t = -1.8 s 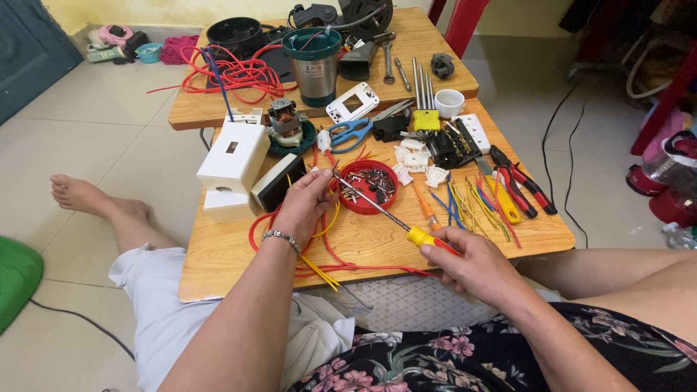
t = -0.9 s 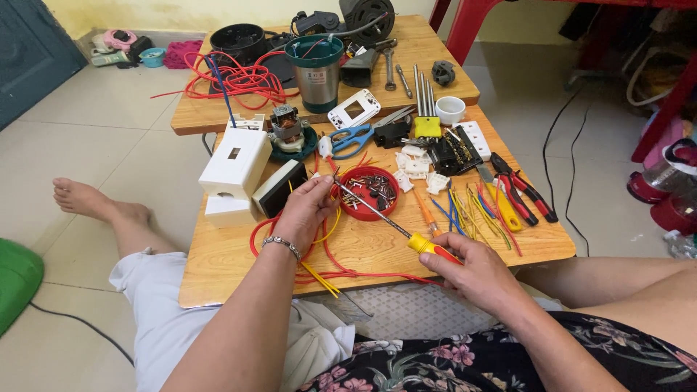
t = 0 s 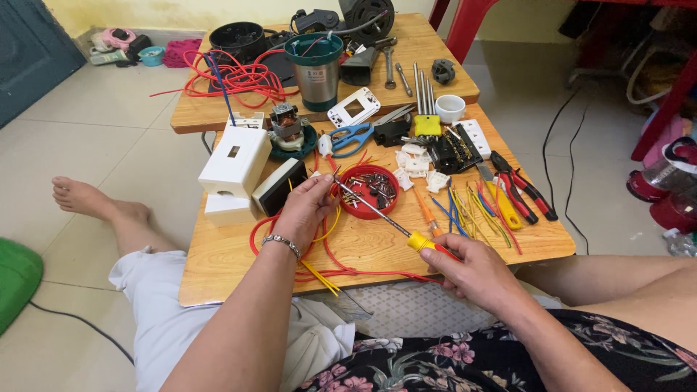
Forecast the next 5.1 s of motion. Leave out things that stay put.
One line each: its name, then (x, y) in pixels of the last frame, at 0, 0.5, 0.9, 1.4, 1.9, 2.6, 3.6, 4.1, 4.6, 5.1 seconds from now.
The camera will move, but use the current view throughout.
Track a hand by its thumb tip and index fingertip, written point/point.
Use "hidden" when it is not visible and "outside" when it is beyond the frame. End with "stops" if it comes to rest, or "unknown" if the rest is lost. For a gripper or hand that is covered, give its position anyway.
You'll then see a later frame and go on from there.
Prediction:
yellow and red screwdriver: (417, 241) (416, 240) (416, 240) (418, 236) (428, 226) (422, 227) (424, 227) (424, 231) (424, 227) (455, 206)
white plug with yellow wire: hidden hidden hidden hidden (314, 176) (314, 176) (318, 179) (319, 180) (320, 170) (395, 189)
left hand: (334, 174)/(334, 175) (333, 175)/(333, 176) (332, 174)/(334, 178) (333, 174)/(334, 176) (339, 175)/(336, 175) (348, 193)/(345, 185) (333, 180)/(336, 179) (330, 186)/(325, 192) (332, 192)/(326, 178) (355, 190)/(366, 175)
right hand: (427, 255)/(428, 253) (430, 254)/(429, 253) (429, 255)/(428, 254) (430, 252)/(433, 249) (436, 243)/(440, 243) (431, 244)/(436, 245) (433, 245)/(437, 246) (433, 249)/(438, 248) (433, 244)/(439, 244) (439, 225)/(446, 225)

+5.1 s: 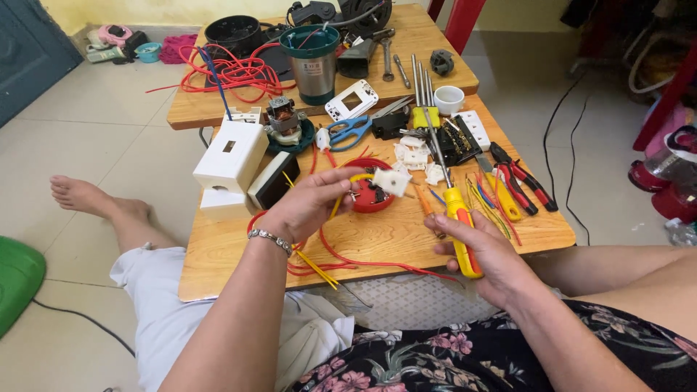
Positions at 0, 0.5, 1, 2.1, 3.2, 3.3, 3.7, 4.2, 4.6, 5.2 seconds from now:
yellow and red screwdriver: (452, 197) (437, 199) (446, 196) (413, 220) (412, 220) (414, 219) (408, 221) (407, 225) (408, 225) (401, 229)
white plug with yellow wire: (391, 181) (405, 214) (415, 223) (331, 165) (324, 158) stops
left hand: (351, 182)/(362, 167) (363, 207)/(376, 194) (372, 233)/(388, 224) (329, 173)/(325, 168) (333, 166)/(329, 165) (333, 165)/(320, 159) (324, 169)/(319, 160) (333, 165)/(319, 160) (325, 177)/(325, 165) (326, 170)/(324, 158)
right hand: (435, 216)/(443, 216) (420, 237)/(431, 220) (427, 225)/(439, 217) (411, 251)/(419, 241) (414, 247)/(423, 228) (415, 246)/(425, 226) (412, 249)/(419, 228) (410, 252)/(415, 234) (411, 251)/(415, 234) (406, 255)/(409, 238)

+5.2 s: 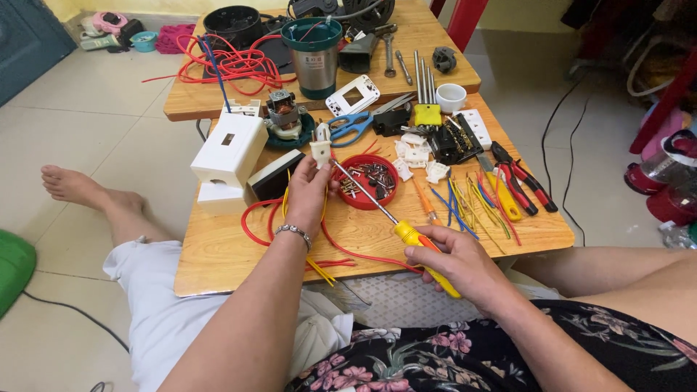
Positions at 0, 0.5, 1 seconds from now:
right hand: (408, 255)/(410, 238) (411, 250)/(411, 238) (428, 225)/(404, 242)

